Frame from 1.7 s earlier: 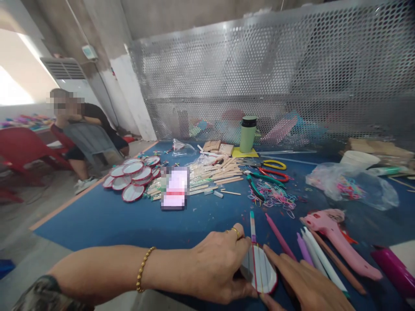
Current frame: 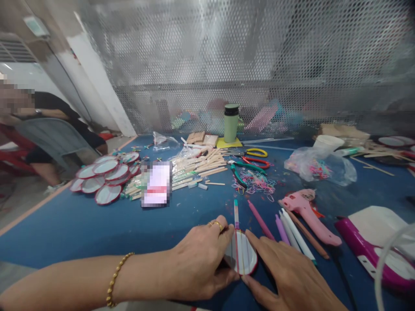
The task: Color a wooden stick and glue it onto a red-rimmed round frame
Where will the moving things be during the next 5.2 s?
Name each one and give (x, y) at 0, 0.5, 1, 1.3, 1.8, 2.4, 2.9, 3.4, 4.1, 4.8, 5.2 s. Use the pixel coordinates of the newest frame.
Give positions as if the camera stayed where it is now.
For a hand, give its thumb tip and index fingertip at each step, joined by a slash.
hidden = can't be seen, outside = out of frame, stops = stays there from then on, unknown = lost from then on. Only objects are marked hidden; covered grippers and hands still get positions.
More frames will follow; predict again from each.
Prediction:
green-handled cutting pliers: (241, 170) (241, 170) (241, 170) (241, 170) (234, 164) (249, 153) (242, 165) (252, 180) (241, 189) (238, 188) (236, 189)
small wooden stick: (217, 184) (217, 184) (217, 184) (217, 184) (215, 178) (214, 171) (230, 170) (236, 181) (215, 164) (215, 166) (219, 173)
left hand: (235, 273)/(237, 239) (237, 279)/(236, 222) (208, 180)/(209, 182) (212, 178)/(214, 179) (209, 175)/(210, 174) (213, 171)/(212, 178) (234, 175)/(230, 181) (235, 186)/(230, 195) (212, 166)/(209, 180) (211, 168)/(209, 181) (216, 175)/(212, 187)
right hand: (249, 266)/(243, 236) (262, 273)/(250, 242) (280, 277)/(261, 261) (248, 195)/(244, 192) (234, 171)/(235, 166) (252, 148)/(254, 153) (246, 162)/(255, 176) (261, 178)/(258, 189) (244, 203)/(237, 204) (241, 204)/(233, 204) (238, 204)/(230, 202)

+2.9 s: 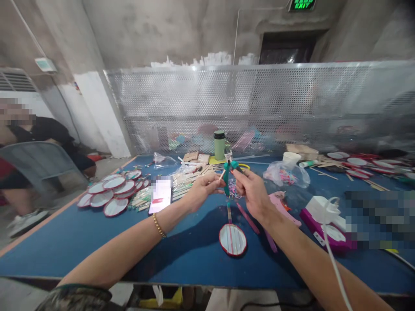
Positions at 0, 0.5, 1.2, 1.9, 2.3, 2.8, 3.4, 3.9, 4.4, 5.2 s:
green-handled cutting pliers: (229, 173) (236, 181) (230, 189) (228, 190) (227, 191) (227, 190) (227, 190) (227, 191) (227, 191) (227, 195)
small wooden stick: (221, 175) (228, 182) (212, 171) (212, 173) (215, 177) (219, 175) (219, 175) (219, 175) (219, 176) (216, 177)
left hand: (224, 180)/(222, 186) (225, 188)/(223, 196) (209, 175)/(207, 186) (208, 177)/(207, 187) (212, 182)/(210, 191) (211, 182)/(210, 191) (211, 182)/(210, 191) (210, 182)/(209, 192) (211, 183)/(210, 192) (208, 182)/(207, 189)
right hand: (231, 170)/(238, 180) (240, 179)/(241, 188) (232, 198)/(228, 201) (230, 200)/(225, 202) (228, 201)/(223, 201) (229, 200)/(224, 202) (229, 200)/(224, 202) (230, 200)/(224, 202) (228, 201)/(222, 201) (223, 202)/(222, 201)

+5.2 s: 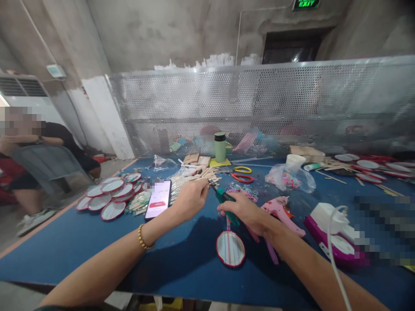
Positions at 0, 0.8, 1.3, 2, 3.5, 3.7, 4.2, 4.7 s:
green-handled cutting pliers: (225, 200) (220, 204) (221, 204) (221, 203) (224, 194) (231, 192) (230, 174) (225, 177)
left hand: (206, 186)/(205, 194) (200, 189)/(203, 191) (201, 189)/(205, 192) (201, 191)/(204, 193) (192, 186)/(195, 187) (194, 187)/(195, 189) (206, 187)/(205, 187) (206, 187)/(208, 191)
right hand: (221, 207)/(220, 206) (215, 204)/(214, 205) (217, 203)/(215, 206) (217, 203)/(216, 205) (219, 190)/(213, 194) (226, 187)/(220, 191) (228, 174)/(233, 178) (222, 175)/(230, 172)

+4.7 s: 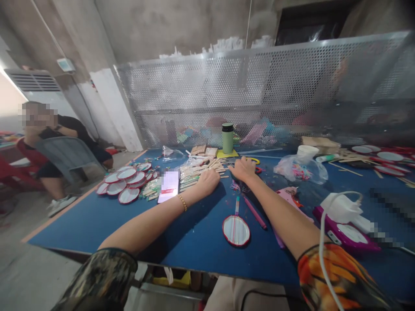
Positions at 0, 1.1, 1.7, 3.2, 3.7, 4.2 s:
small wooden stick: hidden (227, 210) (229, 215) (227, 201) (227, 200) (222, 189)
pink hot glue gun: (289, 196) (289, 196) (289, 196) (283, 196) (285, 176) (271, 188)
left hand: (213, 177)/(215, 180) (224, 210)/(226, 213) (225, 215)/(228, 218) (224, 202)/(224, 205) (227, 200)/(224, 206) (218, 190)/(219, 196)
right hand: (229, 166)/(237, 163) (283, 251)/(276, 243) (242, 241)/(248, 228) (281, 200)/(291, 207) (286, 185)/(283, 182) (266, 198)/(261, 206)

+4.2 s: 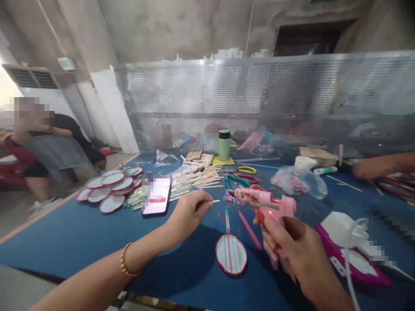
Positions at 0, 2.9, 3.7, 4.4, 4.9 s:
small wooden stick: (215, 201) (216, 205) (220, 213) stops
pink hot glue gun: (268, 206) hidden (270, 187) (254, 179) (280, 177)
small red round piece: hidden (258, 193) (258, 193) (269, 198) (277, 202)
left hand: (211, 202)/(211, 209) (207, 210)/(212, 211) (211, 212)/(216, 218) (207, 213)/(213, 218) (207, 214)/(213, 218)

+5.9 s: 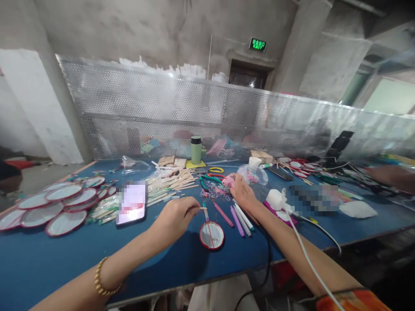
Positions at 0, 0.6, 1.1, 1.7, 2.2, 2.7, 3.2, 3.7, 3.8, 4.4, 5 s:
red-rimmed round frame with colored handle: (211, 235) (211, 235) (211, 235) (212, 236) (215, 233) (212, 241) (209, 243) stops
pink hot glue gun: (230, 182) (241, 187) (241, 197) (246, 200) stops
right hand: (233, 187)/(233, 178) (242, 190)/(249, 186) (238, 198)/(247, 195) (213, 224)/(223, 223) (207, 234)/(218, 218) (203, 248)/(214, 223) (199, 251)/(212, 225) stops

